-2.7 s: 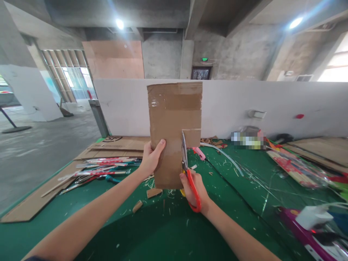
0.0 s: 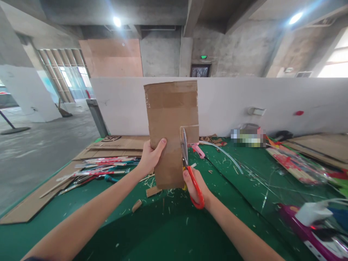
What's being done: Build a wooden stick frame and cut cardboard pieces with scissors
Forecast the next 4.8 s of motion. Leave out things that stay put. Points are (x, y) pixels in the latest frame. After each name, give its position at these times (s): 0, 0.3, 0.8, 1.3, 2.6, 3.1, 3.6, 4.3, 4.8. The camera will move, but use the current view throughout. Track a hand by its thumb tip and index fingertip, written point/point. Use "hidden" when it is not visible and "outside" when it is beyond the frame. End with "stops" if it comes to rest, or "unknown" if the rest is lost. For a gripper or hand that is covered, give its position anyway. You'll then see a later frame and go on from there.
large cardboard sheet: (169, 130) (170, 130) (171, 131) (172, 133) (170, 136) (158, 127) (151, 116) (158, 152) (159, 164)
red and yellow scissors: (189, 171) (188, 171) (188, 171) (189, 172) (188, 171) (190, 167) (190, 170) (196, 169) (196, 169)
square cardboard piece: (192, 134) (192, 135) (194, 137) (194, 137) (190, 137) (176, 125) (165, 126) (178, 161) (180, 167)
left hand: (166, 140)/(167, 141) (166, 140)/(166, 142) (166, 141)/(168, 143) (165, 141)/(168, 141) (164, 139)/(167, 140) (155, 129)/(154, 127) (149, 130)/(148, 119) (162, 143)/(165, 140) (166, 146)/(170, 144)
right hand: (183, 171)/(187, 181) (181, 173)/(183, 180) (182, 171)/(182, 179) (182, 173)/(186, 182) (181, 171)/(186, 183) (183, 171)/(188, 180) (192, 171)/(199, 173) (183, 171)/(177, 160) (182, 161)/(177, 159)

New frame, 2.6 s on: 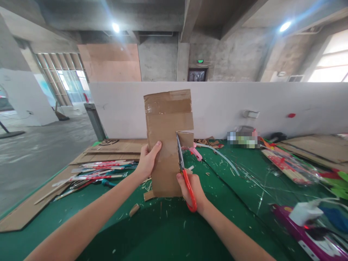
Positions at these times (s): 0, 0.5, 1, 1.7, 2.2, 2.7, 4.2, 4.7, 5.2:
large cardboard sheet: (167, 139) (155, 131) (148, 121) (155, 156) (156, 167) (155, 166) hidden (116, 164) (116, 164)
red and yellow scissors: (184, 174) (186, 170) (186, 173) (191, 171) stops
square cardboard piece: (186, 140) (172, 129) (162, 130) (175, 164) (177, 170) (177, 170) (176, 182) (177, 175) (180, 173)
left hand: (161, 143)/(164, 144) (152, 133)/(151, 131) (147, 134)/(146, 124) (159, 146)/(162, 143) (163, 150)/(167, 148) (163, 149)/(166, 148) unknown
right hand: (178, 173)/(183, 185) (179, 174)/(185, 183) (189, 173)/(197, 175) (179, 174)/(174, 163) (178, 164)/(174, 162) (177, 164)/(173, 163) (171, 175)/(170, 170) (172, 174)/(171, 169) (176, 172)/(174, 172)

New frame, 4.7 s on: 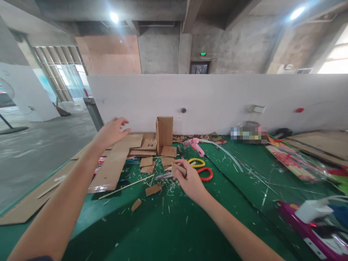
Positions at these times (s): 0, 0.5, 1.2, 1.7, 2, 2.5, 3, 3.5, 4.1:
square cardboard piece: (179, 171) (182, 169) (182, 169) (183, 169) (183, 170) (183, 169) (179, 168) (182, 191) (184, 201)
left hand: (134, 133)/(131, 129) (174, 162)/(177, 166) (177, 160)/(175, 163) (178, 164)/(177, 163) (177, 163)/(177, 164) (179, 163)/(178, 163) (175, 171)/(175, 163) (176, 196)/(184, 184) (186, 199)/(188, 190)
right hand: (174, 170)/(173, 165) (178, 168)/(176, 168) (179, 168)/(176, 168) (179, 167)/(176, 166) (179, 169)/(176, 168) (181, 169)/(178, 166) (184, 173)/(181, 163) (194, 173)/(188, 168) (197, 181)/(188, 167)

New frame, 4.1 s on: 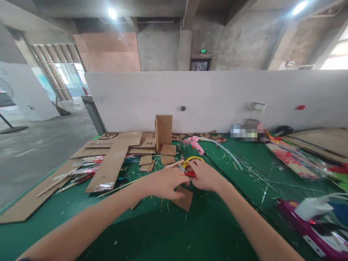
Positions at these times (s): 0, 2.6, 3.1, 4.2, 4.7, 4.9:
red and yellow scissors: (188, 167) hidden (137, 159) (132, 157) stops
right hand: (196, 179)/(187, 165) (203, 160)/(205, 154) (173, 152)/(167, 140) (167, 154)/(168, 151) (174, 150)/(171, 148) (182, 156)/(176, 154)

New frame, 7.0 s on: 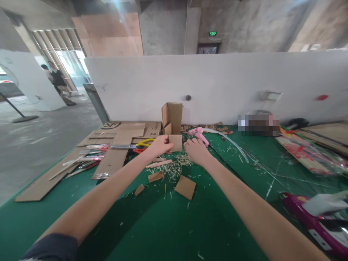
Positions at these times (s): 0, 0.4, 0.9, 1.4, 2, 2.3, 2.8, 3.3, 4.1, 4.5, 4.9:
square cardboard piece: (175, 143) (173, 144) (177, 146) (178, 146) (179, 143) (181, 145) (184, 145) (183, 145) (186, 149) stops
short thin wooden stick: hidden hidden hidden hidden (186, 148) (188, 151) (186, 152) (185, 151) (188, 153) stops
left hand: (175, 144)/(176, 142) (173, 144)/(173, 141) (176, 147)/(176, 146) (178, 147)/(178, 147) (180, 145)/(179, 143) (182, 148)/(180, 146) (182, 150)/(184, 147) (182, 152)/(183, 149) (187, 155)/(189, 148) (184, 154)/(181, 157) (183, 155)/(179, 160)
right hand: (187, 150)/(186, 148) (191, 154)/(193, 152) (200, 145)/(196, 145) (193, 151)/(191, 153) (190, 156)/(186, 150) (190, 156)/(187, 154) (189, 158)/(186, 155) (189, 158)/(184, 152) (192, 161)/(187, 156) stops

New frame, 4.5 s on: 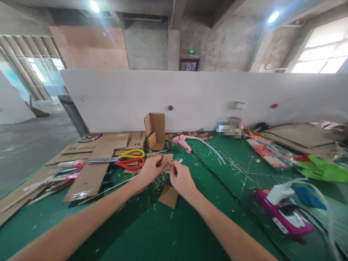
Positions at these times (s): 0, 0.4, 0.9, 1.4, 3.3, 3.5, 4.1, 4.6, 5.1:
square cardboard piece: (167, 159) (169, 160) (169, 159) (169, 158) (168, 156) (155, 146) (165, 156) (167, 158) (170, 159)
left hand: (167, 163)/(164, 166) (166, 163)/(163, 169) (167, 163)/(164, 168) (167, 163)/(166, 167) (162, 157)/(162, 159) (154, 148)/(153, 150) (167, 159)/(168, 155) (168, 160)/(169, 156) (169, 162)/(171, 157)
right hand: (173, 168)/(168, 166) (172, 167)/(168, 166) (172, 167)/(169, 165) (172, 165)/(171, 162) (167, 163)/(169, 162) unknown

